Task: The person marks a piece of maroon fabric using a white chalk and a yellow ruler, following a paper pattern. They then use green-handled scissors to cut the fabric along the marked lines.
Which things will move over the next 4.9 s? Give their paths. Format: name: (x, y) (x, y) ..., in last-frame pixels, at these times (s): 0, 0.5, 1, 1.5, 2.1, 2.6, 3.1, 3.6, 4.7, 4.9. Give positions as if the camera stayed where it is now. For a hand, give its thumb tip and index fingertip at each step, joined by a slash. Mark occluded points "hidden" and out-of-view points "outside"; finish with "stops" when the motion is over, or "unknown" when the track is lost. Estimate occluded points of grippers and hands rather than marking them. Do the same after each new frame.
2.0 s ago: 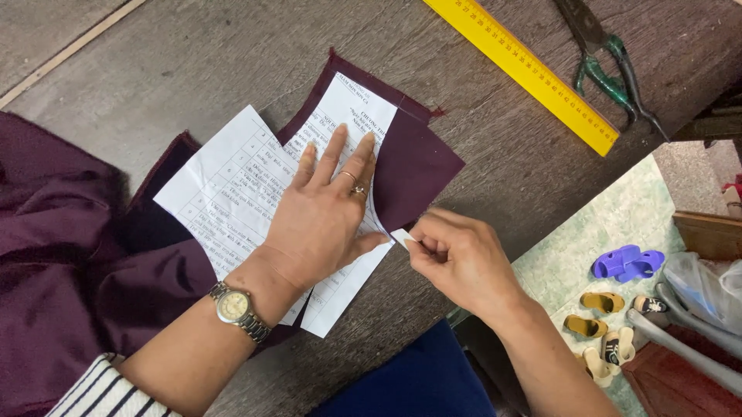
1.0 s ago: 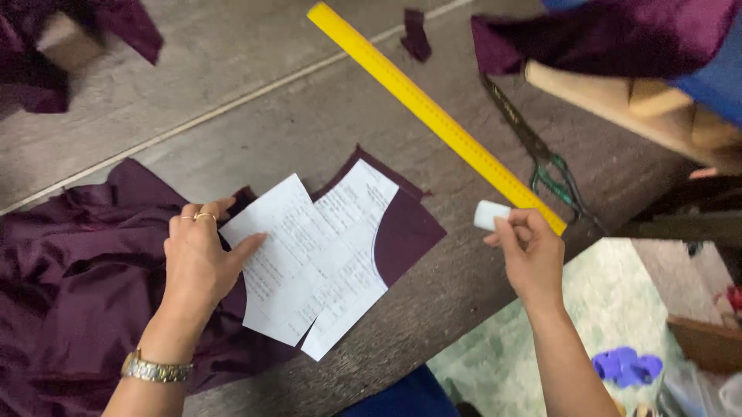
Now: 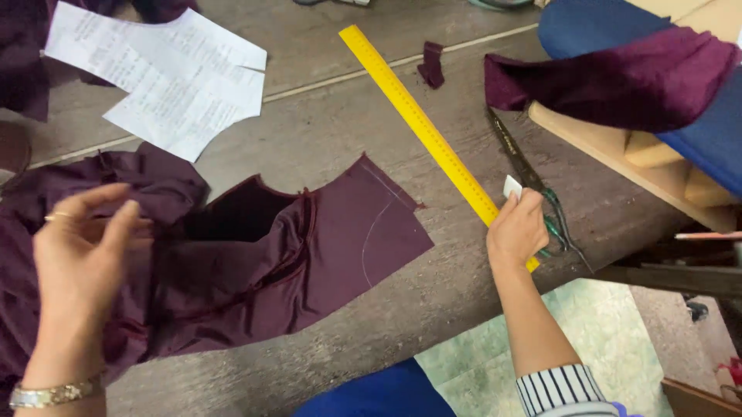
white tailor's chalk: (514, 189) (526, 192) (377, 251) (414, 254) (393, 273) (387, 278) (383, 280) (388, 288) (381, 277) (380, 277)
yellow ruler: (438, 147) (434, 160) (197, 222) (238, 338) (244, 348) (247, 346) (245, 347) (245, 344) (225, 343) (225, 343)
left hand: (134, 205)/(129, 191) (230, 256)/(237, 244) (61, 158)/(113, 153) (277, 332)/(286, 289) (298, 325)/(302, 293) (297, 323)/(304, 293) (298, 325)/(303, 294) (295, 323)/(301, 294) (289, 314)/(295, 285) (290, 314)/(295, 286)
right hand: (514, 194)/(523, 201) (528, 197)/(534, 204) (382, 259)/(385, 262) (418, 260)/(423, 253) (396, 279)/(399, 277) (392, 282)/(393, 286) (387, 283)/(390, 291) (392, 292)/(398, 302) (382, 281)/(388, 289) (381, 282)/(387, 291)

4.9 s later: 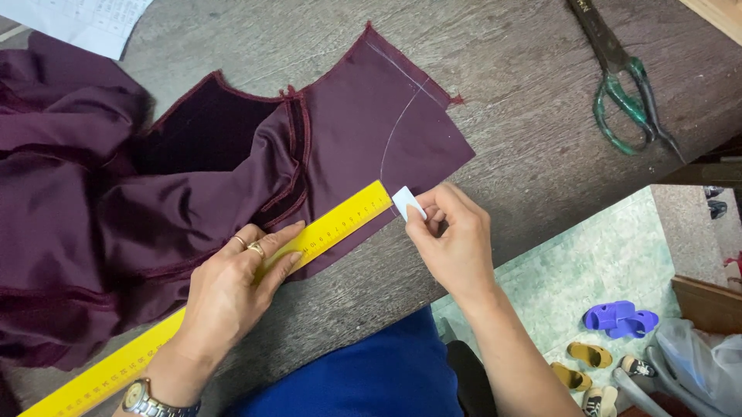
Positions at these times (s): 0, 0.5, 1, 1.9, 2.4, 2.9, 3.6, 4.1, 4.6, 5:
white tailor's chalk: (408, 204) (425, 203) (409, 199) (401, 197) (422, 192) (408, 196) (403, 197) (411, 191) stops
yellow ruler: (215, 307) (184, 274) (186, 264) (187, 265) (191, 205) (188, 210) (190, 207) (189, 186) (192, 183) (195, 183)
left hand: (295, 260)/(297, 224) (264, 239)/(269, 196) (276, 227)/(285, 195) (279, 229)/(286, 197) (277, 193)/(291, 162) (272, 194)/(288, 170) (272, 195)/(289, 169) (272, 180)/(288, 158) (272, 177)/(290, 153) (276, 177)/(294, 153)
right hand: (410, 209)/(419, 221) (429, 208)/(437, 220) (414, 203)/(420, 212) (402, 205)/(411, 214) (426, 195)/(431, 207) (410, 198)/(416, 206) (406, 204)/(414, 214) (412, 193)/(421, 202) stops

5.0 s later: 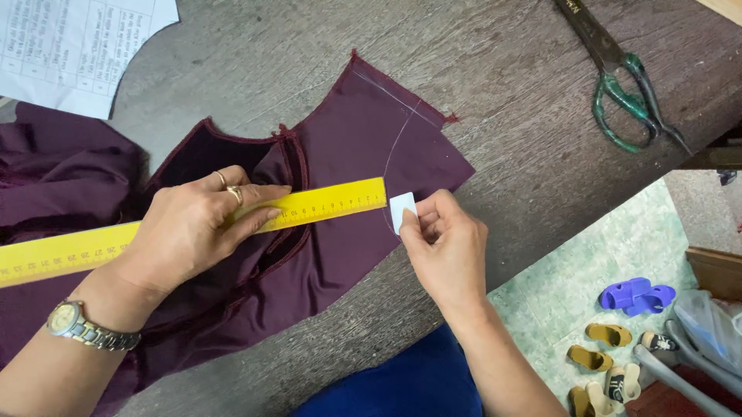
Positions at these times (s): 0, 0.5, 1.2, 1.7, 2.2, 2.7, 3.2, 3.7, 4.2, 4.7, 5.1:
white tailor's chalk: (402, 211) (401, 213) (408, 205) (405, 205) (399, 204) (416, 199) (411, 194) (407, 194) (401, 195) (420, 188) (413, 185)
yellow ruler: (191, 229) (189, 218) (187, 176) (193, 178) (195, 180) (199, 135) (201, 149) (203, 149) (204, 150) (208, 98) (205, 105)
left hand: (271, 212)/(287, 185) (265, 211)/(281, 180) (271, 180)/(286, 157) (273, 179)/(288, 159) (272, 180)/(288, 159) (273, 141)/(286, 117) (277, 160)/(291, 139) (276, 161)/(291, 141) (278, 158)/(293, 141) (286, 119)/(291, 100) (293, 128)/(280, 120)
right hand: (406, 212)/(415, 225) (405, 218)/(414, 231) (409, 207)/(419, 219) (407, 204)/(418, 220) (402, 205)/(414, 221) (418, 199)/(428, 216) (414, 196)/(422, 212) (409, 196)/(418, 212) (404, 196)/(413, 212) (422, 189)/(430, 205) (415, 187)/(423, 203)

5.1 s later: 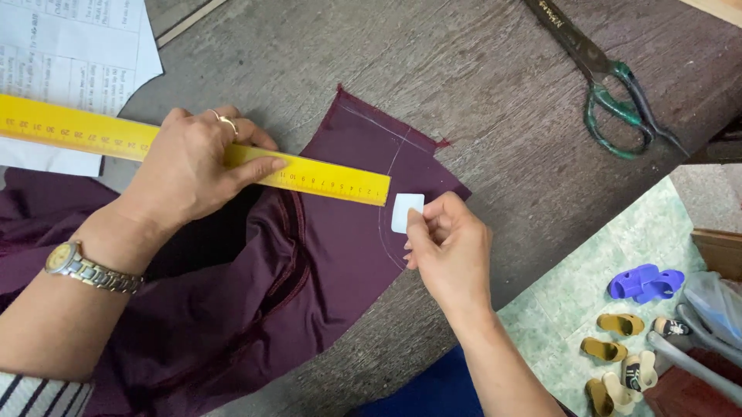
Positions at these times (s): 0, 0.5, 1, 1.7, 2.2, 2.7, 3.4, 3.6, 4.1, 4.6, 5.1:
white tailor's chalk: (407, 212) (403, 211) (402, 212) (399, 212) (396, 213) (414, 195) (407, 193) (406, 194) (405, 194) (400, 201) (421, 182)
yellow ruler: (191, 152) (193, 154) (194, 155) (196, 156) (196, 158) (200, 110) (200, 119) (201, 120) (203, 122) (202, 122) (200, 74)
left hand: (282, 164)/(268, 156) (281, 163)/(268, 156) (280, 165)/(268, 158) (281, 164)/(267, 158) (282, 169)/(267, 161) (293, 135)/(281, 124) (288, 139)/(276, 136) (289, 139)/(278, 133) (290, 140)/(276, 134) (290, 140)/(277, 135) (303, 109)/(293, 101)
right hand: (409, 214)/(418, 229) (405, 212)/(414, 228) (403, 213)/(413, 228) (401, 211)/(409, 229) (400, 214)/(407, 231) (418, 196)/(426, 213) (409, 194)/(417, 213) (409, 194)/(417, 213) (408, 195)/(415, 213) (404, 203)/(408, 216) (426, 180)/(429, 200)

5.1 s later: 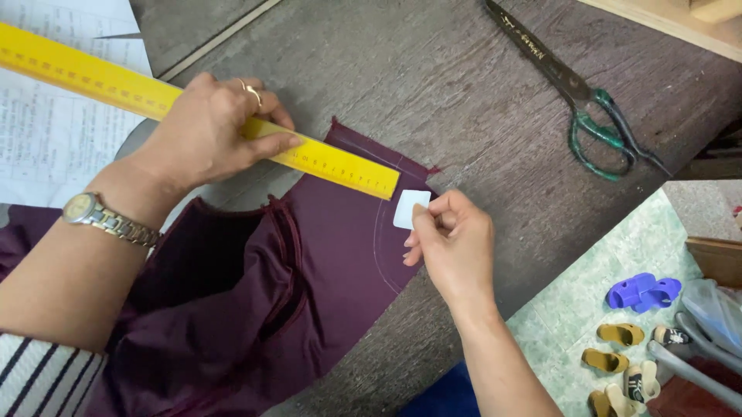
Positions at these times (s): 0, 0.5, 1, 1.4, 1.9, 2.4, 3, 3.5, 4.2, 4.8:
white tailor's chalk: (412, 210) (406, 206) (403, 207) (402, 206) (401, 205) (410, 208) (416, 188) (414, 187) (407, 186) (420, 185)
yellow ruler: (197, 114) (195, 113) (199, 115) (202, 116) (202, 115) (203, 90) (207, 73) (211, 74) (214, 77) (210, 58)
left hand: (297, 143)/(287, 134) (296, 145)/(286, 139) (295, 145)/(285, 139) (297, 146)/(285, 139) (295, 146)/(285, 137) (297, 117)/(283, 111) (305, 119)/(298, 112) (306, 118)/(299, 114) (304, 119)/(296, 113) (306, 102)/(301, 99)
right hand: (417, 207)/(420, 228) (411, 204)/(414, 222) (409, 205)/(412, 223) (408, 205)/(412, 222) (406, 203)/(410, 220) (417, 204)/(421, 225) (423, 186)/(425, 204) (420, 185)/(423, 201) (415, 185)/(418, 200) (427, 181)/(432, 198)

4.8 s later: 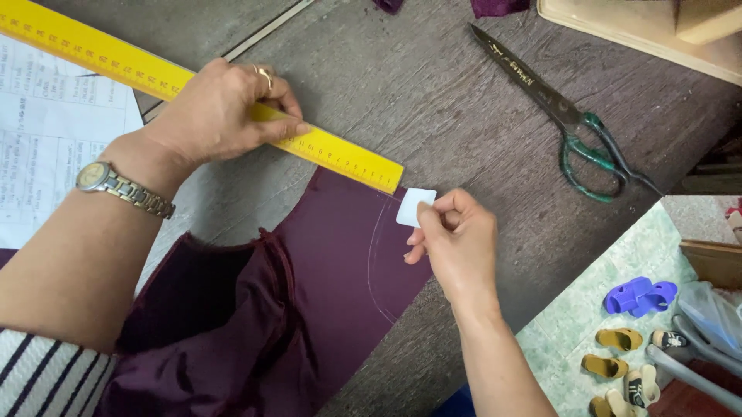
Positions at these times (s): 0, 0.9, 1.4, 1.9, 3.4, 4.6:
white tailor's chalk: (415, 207) (409, 201) (402, 213) (438, 117) (432, 124) (432, 124)
yellow ruler: (202, 93) (208, 95) (205, 94) (171, 65) (222, 125) (222, 125)
green-handled scissors: (569, 118) (569, 118) (569, 118) (569, 118) (576, 208) (536, 345)
left hand: (300, 129)/(294, 126) (300, 136)/(297, 129) (301, 133)/(295, 130) (255, 54)/(247, 64) (249, 407)/(231, 379) (276, 366)/(276, 350)
right hand: (422, 205)/(427, 223) (416, 200)/(421, 218) (409, 214)/(411, 225) (450, 118)/(445, 126) (538, 203)/(565, 204) (508, 348)/(530, 332)

